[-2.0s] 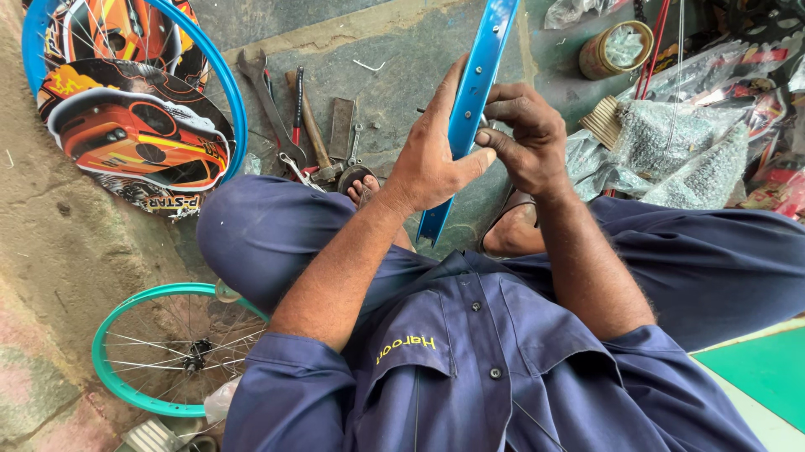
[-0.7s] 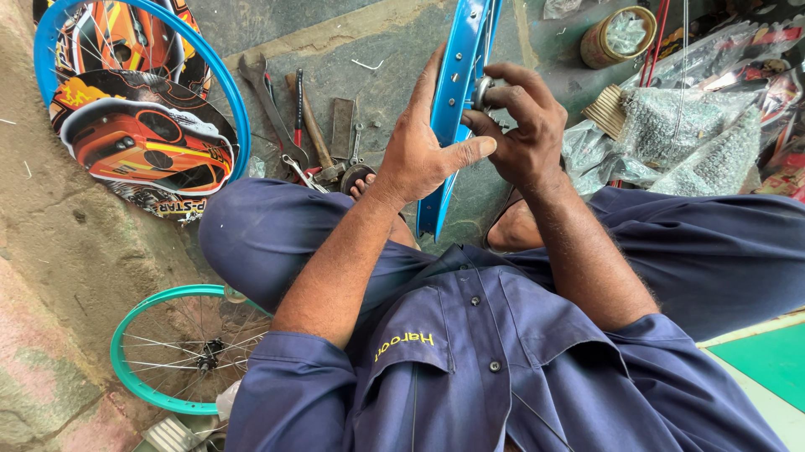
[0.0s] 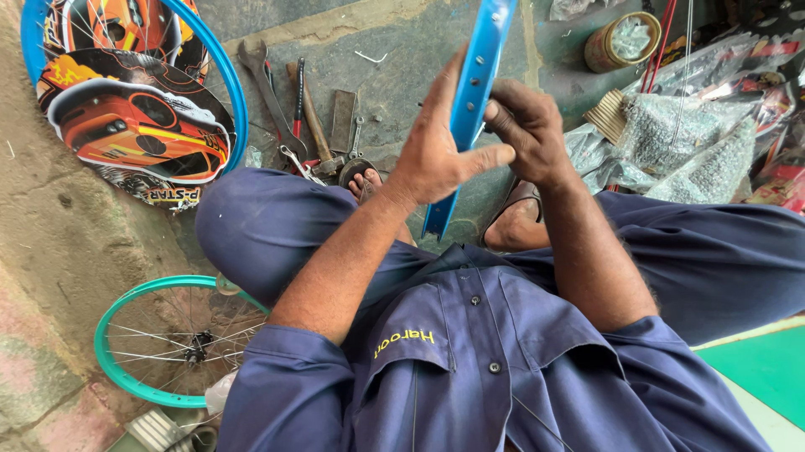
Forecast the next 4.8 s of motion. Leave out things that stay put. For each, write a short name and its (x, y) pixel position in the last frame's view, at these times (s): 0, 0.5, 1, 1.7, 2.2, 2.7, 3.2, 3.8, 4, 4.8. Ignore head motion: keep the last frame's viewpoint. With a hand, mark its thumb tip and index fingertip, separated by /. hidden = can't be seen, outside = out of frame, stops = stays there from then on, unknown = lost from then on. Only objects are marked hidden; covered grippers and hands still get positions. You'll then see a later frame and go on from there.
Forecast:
blue spoked bicycle wheel: (467, 110) (471, 111) (487, 115) (452, 110) (425, 133) (437, 130) (441, 132) (441, 138) (440, 135) (431, 138)
left hand: (511, 158)/(467, 43) (511, 162)/(466, 52) (506, 193)/(492, 77) (497, 127)/(440, 30) (431, 156)/(397, 73) (444, 197)/(410, 118) (445, 193)/(414, 115) (442, 197)/(416, 115) (458, 194)/(412, 104) (448, 186)/(407, 106)
right hand: (483, 109)/(472, 92) (462, 108)/(488, 105) (505, 147)/(484, 130) (464, 132)/(469, 120) (451, 193)/(439, 176) (466, 142)/(445, 147) (432, 145)/(449, 139) (440, 159)/(452, 141) (441, 157)/(446, 136) (445, 140)/(450, 124)

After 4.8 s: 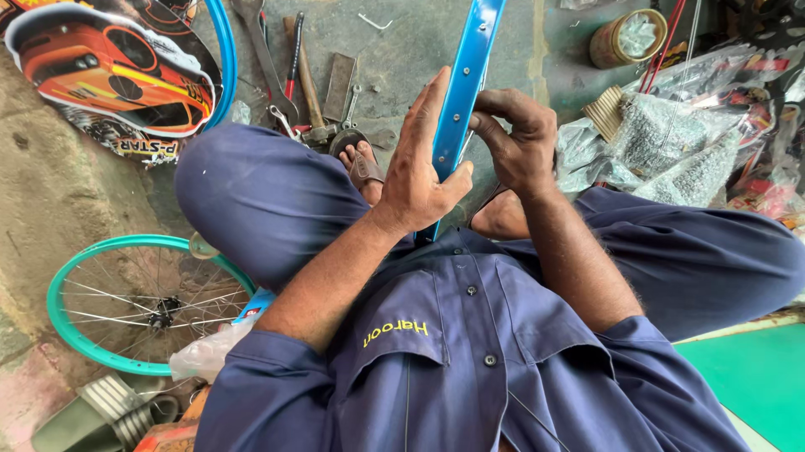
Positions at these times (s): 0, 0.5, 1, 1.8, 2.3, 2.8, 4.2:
right hand: (465, 119)/(472, 103) (480, 112)/(486, 99) (474, 126)/(465, 105) (467, 125)/(473, 108) (472, 133)/(467, 111) (452, 120)/(481, 126) (444, 120)/(448, 96)

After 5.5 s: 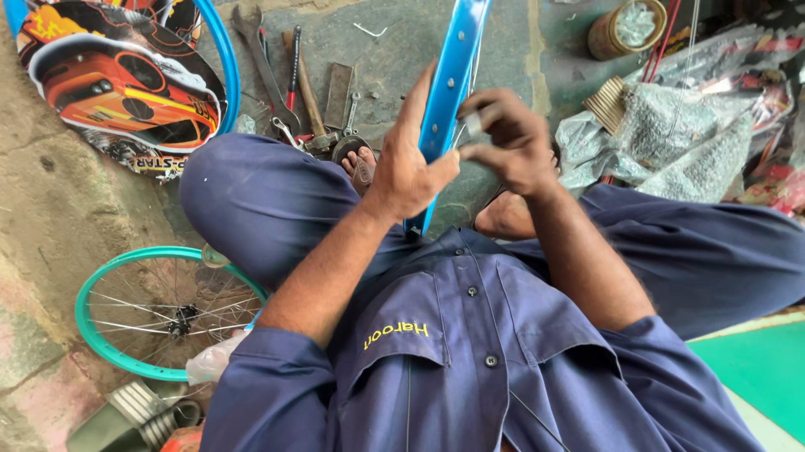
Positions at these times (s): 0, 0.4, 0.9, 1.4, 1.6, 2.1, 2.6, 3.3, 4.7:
blue spoked bicycle wheel: (448, 103) (451, 115) (452, 113) (450, 115) (460, 119) (458, 112) (460, 114) (466, 93) (487, 108)
small round metal spoke key: (472, 122) hidden hidden hidden hidden hidden hidden (556, 40) hidden
left hand: (447, 152)/(433, 62) (454, 185)/(429, 101) (450, 184)/(427, 98) (448, 191)/(425, 103) (456, 196)/(436, 108) (459, 193)/(436, 102) (495, 93)/(439, 2) (469, 161)/(452, 78) (474, 181)/(469, 111)
right hand: (459, 155)/(478, 133) (461, 138)/(456, 122) (444, 121)/(462, 119) (451, 145)/(461, 119) (455, 156)/(446, 129) (480, 140)/(450, 126) (465, 111)/(460, 105) (578, 47)/(578, 42) (534, 43)/(521, 48)

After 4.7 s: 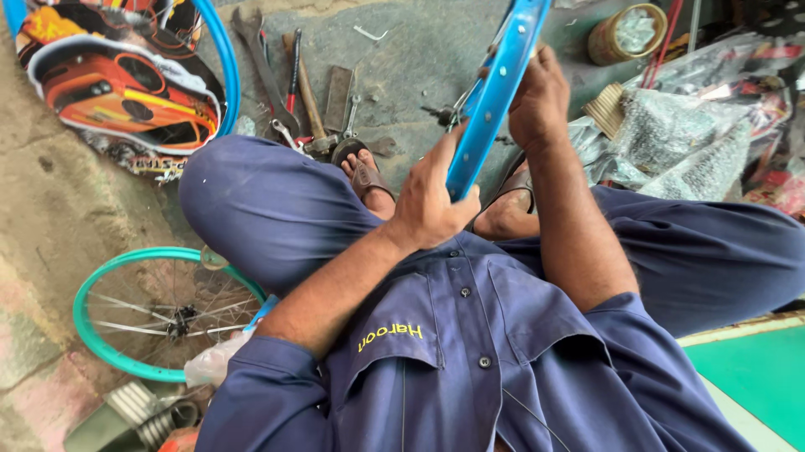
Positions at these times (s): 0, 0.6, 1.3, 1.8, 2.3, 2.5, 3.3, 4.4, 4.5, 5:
blue spoked bicycle wheel: (484, 113) (469, 124) (476, 115) (504, 112) (495, 117) (492, 118) (494, 115) (482, 75) (493, 73) (525, 70)
small round metal spoke key: hidden (530, 42) (518, 54) hidden hidden hidden hidden (568, 57) (578, 39) (648, 23)
left hand: (471, 185)/(467, 116) (469, 179)/(460, 94) (477, 160)/(458, 69) (487, 191)/(482, 113) (488, 173)/(483, 79) (484, 182)/(476, 94) (482, 183)/(475, 94) (437, 117)/(402, 42) (436, 112)/(401, 46) (472, 118)/(431, 41)
right hand: (532, 49)/(518, 54) (537, 49)/(526, 55) (538, 54)/(522, 56) (543, 45)/(529, 40) (531, 51)/(524, 58) (518, 56)/(513, 59) (512, 60)/(505, 65) (526, 59)/(557, 55) (546, 42)/(574, 34) (587, 38)/(647, 5)

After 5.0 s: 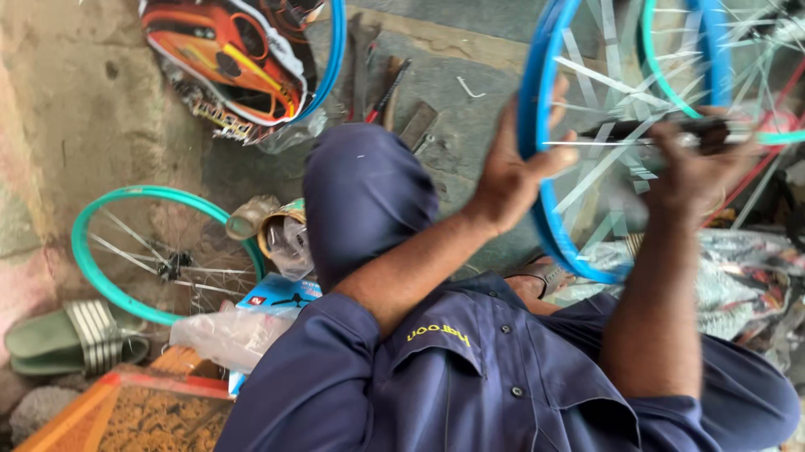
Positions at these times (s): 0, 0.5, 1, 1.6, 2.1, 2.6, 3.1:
blue spoked bicycle wheel: (623, 131) (759, 38) (768, 55) stops
teal spoked bicycle wheel: (170, 264) (170, 264) (170, 264) (204, 279) outside (251, 161) (595, 120)
small round metal spoke key: (717, 132) hidden hidden hidden hidden hidden outside
left hand: (568, 155)/(550, 83) (219, 175)/(194, 160) (248, 229)/(251, 237) (267, 229)/(244, 257) outside unknown
right hand: (661, 129)/(718, 118) (735, 71)/(792, 53) (732, 119)/(780, 108) (715, 152)/(752, 147) (703, 160)/(733, 156) (733, 151)/(761, 149) (778, 112)/(799, 113)

